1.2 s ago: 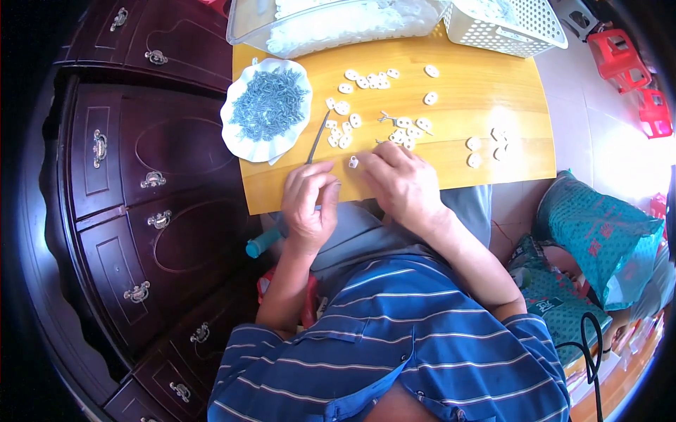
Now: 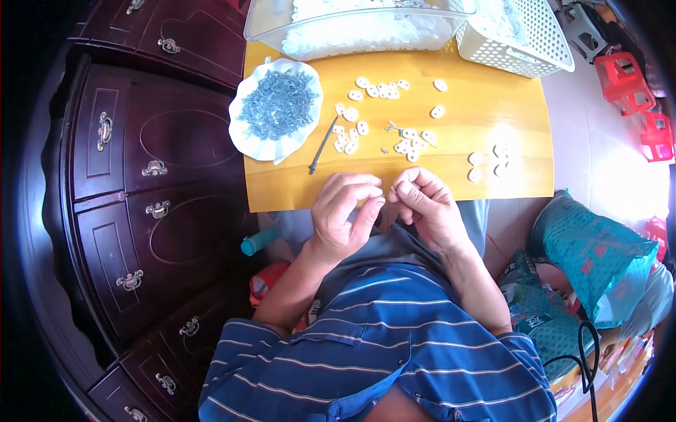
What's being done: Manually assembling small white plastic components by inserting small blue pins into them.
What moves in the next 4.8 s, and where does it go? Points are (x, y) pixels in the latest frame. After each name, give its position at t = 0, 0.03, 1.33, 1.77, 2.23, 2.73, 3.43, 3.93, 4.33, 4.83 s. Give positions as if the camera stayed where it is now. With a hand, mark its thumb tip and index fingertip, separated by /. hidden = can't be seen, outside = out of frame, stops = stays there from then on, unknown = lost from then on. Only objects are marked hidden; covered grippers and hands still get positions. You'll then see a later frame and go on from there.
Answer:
white oval two-hole plastic piece: (351, 148) (351, 148) (351, 148) (351, 148) (351, 148) hidden hidden (374, 175) (385, 183) (385, 182)
small blue pin: (393, 189) (395, 188) hidden (394, 187) (395, 184) (404, 179) (401, 181) (398, 182) (395, 184) (394, 186)
left hand: (378, 195)/(373, 193) (380, 195)/(376, 193) (390, 181)/(387, 180) (389, 182)/(387, 181) (372, 180)/(371, 171) (351, 162)/(352, 148) (354, 165)/(346, 162) (375, 182)/(377, 165) (384, 192)/(387, 174) (384, 191)/(386, 172)
right hand: (402, 185)/(400, 181) (404, 184)/(401, 180) (410, 182)/(405, 175) (403, 183)/(399, 179) (409, 182)/(404, 177) (418, 176)/(412, 173) (413, 179)/(410, 179) (412, 180)/(408, 179) (409, 183)/(404, 179) (406, 185)/(401, 181)

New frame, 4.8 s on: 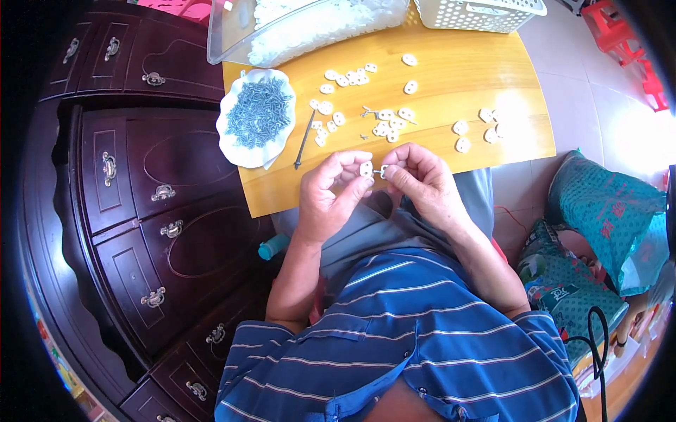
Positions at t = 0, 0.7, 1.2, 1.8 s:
white oval two-hole plastic piece: (367, 169) (371, 171) (374, 175) (376, 179)
left hand: (369, 178)/(367, 159) (372, 181)/(371, 163) (374, 182)/(376, 165) (377, 186)/(382, 168)

